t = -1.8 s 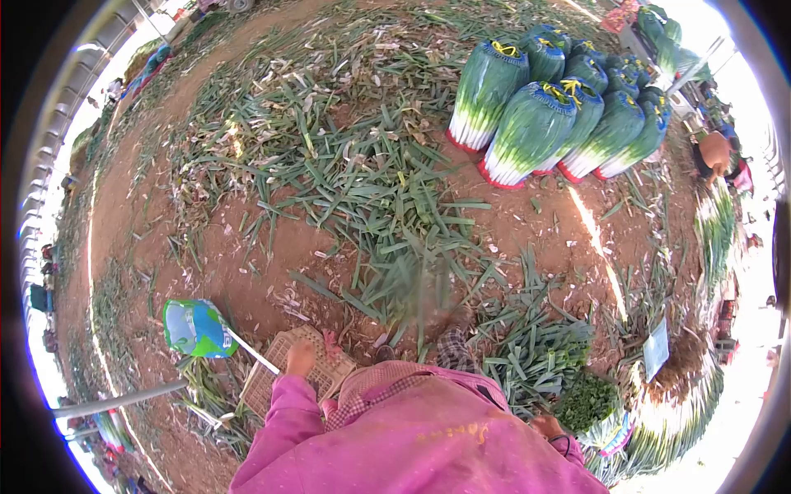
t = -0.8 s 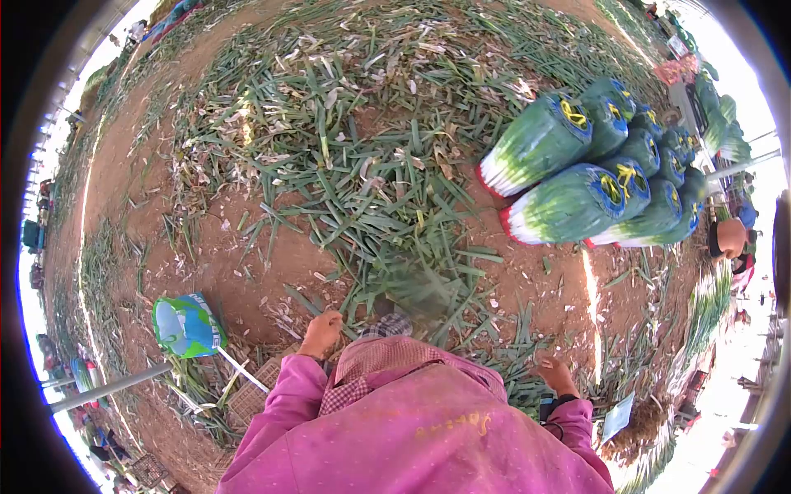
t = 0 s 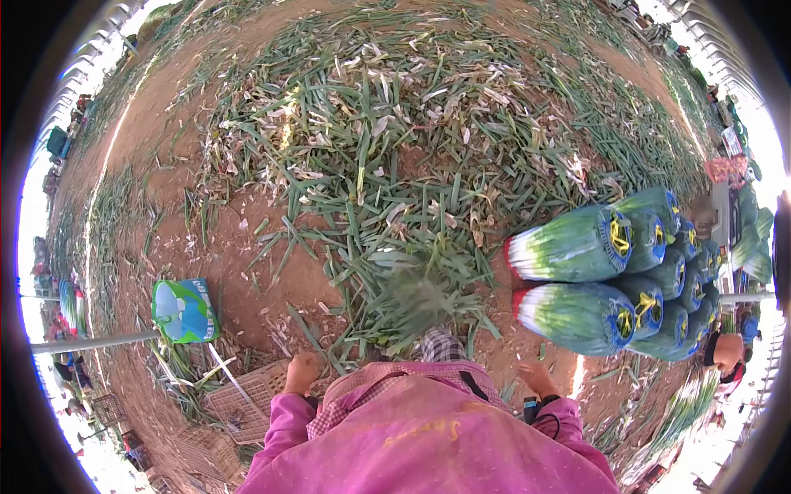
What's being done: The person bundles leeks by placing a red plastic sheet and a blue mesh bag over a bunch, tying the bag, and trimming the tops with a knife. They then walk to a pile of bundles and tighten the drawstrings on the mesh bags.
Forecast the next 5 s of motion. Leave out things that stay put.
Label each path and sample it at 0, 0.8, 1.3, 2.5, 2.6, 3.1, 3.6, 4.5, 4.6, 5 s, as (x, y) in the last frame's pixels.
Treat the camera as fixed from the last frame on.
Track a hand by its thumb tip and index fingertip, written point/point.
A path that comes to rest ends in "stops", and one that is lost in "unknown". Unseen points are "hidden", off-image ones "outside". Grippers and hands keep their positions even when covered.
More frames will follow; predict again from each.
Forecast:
left hand: (313, 360)/(314, 359) (317, 328)/(318, 333) (267, 206)/(264, 205) (335, 227)/(333, 229) (336, 221)/(335, 222) (386, 185)/(387, 188) (344, 179)/(341, 184) (402, 111)/(399, 117) (396, 127)/(394, 133) (435, 199)/(432, 206)
right hand: (514, 374)/(517, 366) (543, 239)/(546, 232) (562, 226)/(562, 223) (551, 295)/(552, 289) (560, 303)/(561, 296) (574, 277)/(573, 277) (586, 238)/(585, 238) (622, 206)/(624, 205) (616, 177)/(617, 175) (482, 3)/(479, 3)

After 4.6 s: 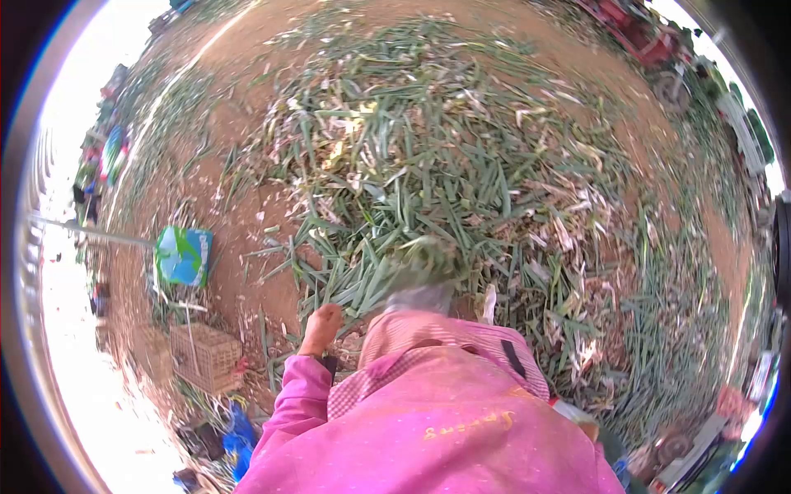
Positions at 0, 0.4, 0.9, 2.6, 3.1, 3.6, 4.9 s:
left hand: (338, 312)/(339, 311) (346, 382)/(345, 381) (293, 361)/(294, 359) (278, 266)/(279, 268) (230, 333)/(233, 333) (238, 274)/(241, 277) (309, 160)/(311, 162)
right hand: (572, 434)/(577, 432) (567, 196)/(567, 187) (510, 325)/(514, 326) (567, 260)/(574, 256) (415, 217)/(420, 214) (409, 143)/(415, 146) (335, 372)/(338, 372)

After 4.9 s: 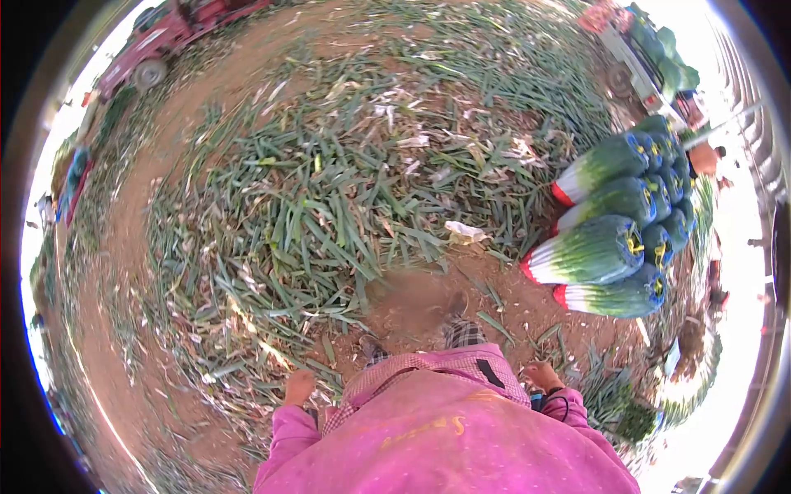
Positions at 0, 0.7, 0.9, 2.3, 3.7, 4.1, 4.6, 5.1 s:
left hand: (308, 377)/(309, 375) (411, 262)/(406, 270) (423, 246)/(417, 253) (397, 156)/(388, 163) (504, 113)/(498, 116) (489, 105)/(481, 109) (516, 75)/(509, 76) (514, 107)/(507, 110)
right hand: (525, 374)/(524, 372) (576, 291)/(575, 291) (585, 283)/(585, 284) (581, 203)/(578, 207) (613, 225)/(629, 232) (617, 220)/(632, 225) (619, 225)/(630, 228) (624, 223)/(625, 231)

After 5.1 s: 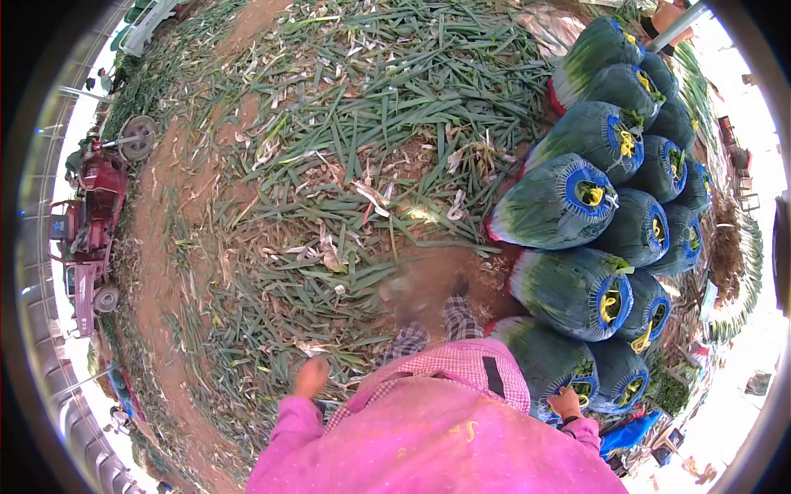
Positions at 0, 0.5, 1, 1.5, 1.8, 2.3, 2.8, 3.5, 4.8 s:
left hand: (326, 364)/(325, 362) (346, 333)/(344, 331) (321, 270)/(321, 271) (322, 158)/(319, 163) (332, 236)/(326, 241) (373, 95)/(372, 96) (325, 96)/(319, 102) (407, 7)/(405, 10) (343, 62)/(342, 69)
right hand: (549, 396)/(558, 387) (559, 329)/(561, 341) (535, 309)/(538, 319) (531, 262)/(532, 270) (567, 174)/(577, 164) (556, 194)/(581, 189) (550, 185)/(582, 189) stops

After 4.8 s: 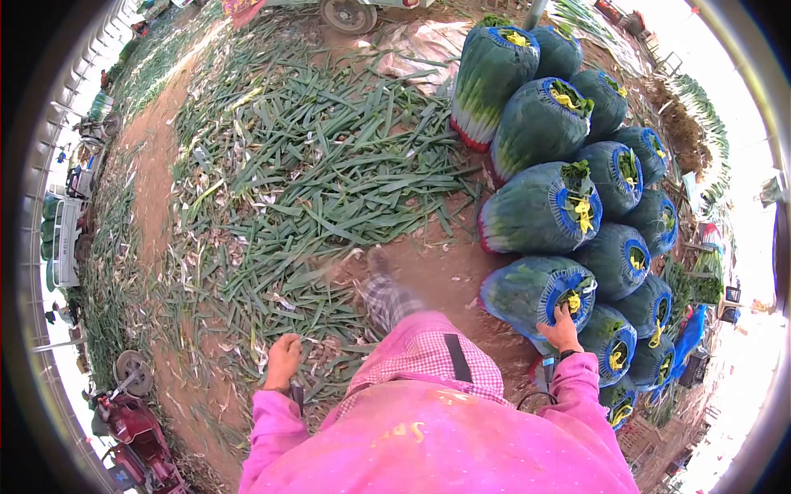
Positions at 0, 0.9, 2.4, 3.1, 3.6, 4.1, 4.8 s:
left hand: (297, 345)/(298, 344) (325, 265)/(325, 269) (298, 199)/(295, 205) (349, 156)/(346, 162) (361, 97)/(358, 98) (353, 128)/(350, 130) (354, 99)/(354, 103)
right hand: (539, 327)/(560, 305) (546, 221)/(568, 202) (549, 217)/(568, 203) (553, 213)/(567, 205) (557, 208)/(568, 200) (555, 206)/(565, 203) (555, 202)/(563, 204)

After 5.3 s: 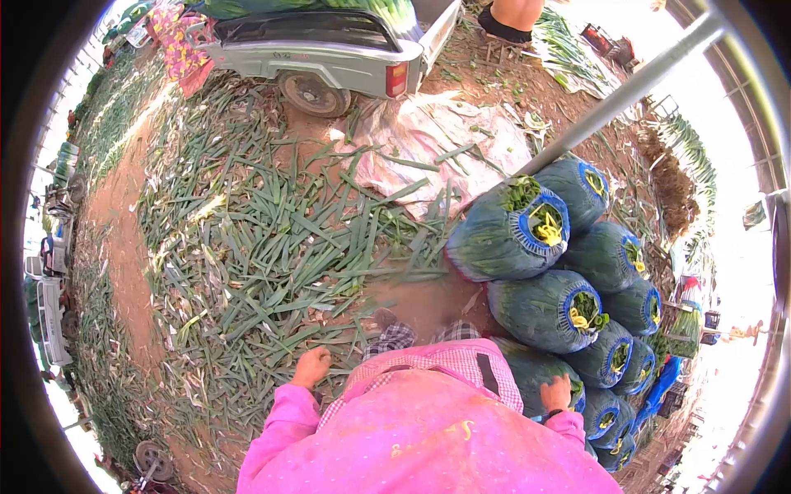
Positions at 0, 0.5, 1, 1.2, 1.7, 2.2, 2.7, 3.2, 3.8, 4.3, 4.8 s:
left hand: (328, 359)/(327, 354) (310, 345)/(310, 344) (337, 357)/(336, 360) (356, 329)/(356, 331) (352, 296)/(349, 293) (326, 321)/(324, 318) (331, 442)/(334, 443) (339, 425)/(340, 423) (347, 372)/(352, 369) (413, 328)/(419, 326) (420, 414)/(422, 410)
right hand: (544, 386)/(554, 378) (528, 331)/(531, 328) (518, 258)/(535, 229) (516, 259)/(536, 229) (522, 255)/(537, 228) (517, 256)/(535, 228) (452, 232)/(461, 193) (342, 248)/(317, 217) (395, 109)/(393, 102) (163, 259)/(158, 264) (284, 286)/(278, 283)

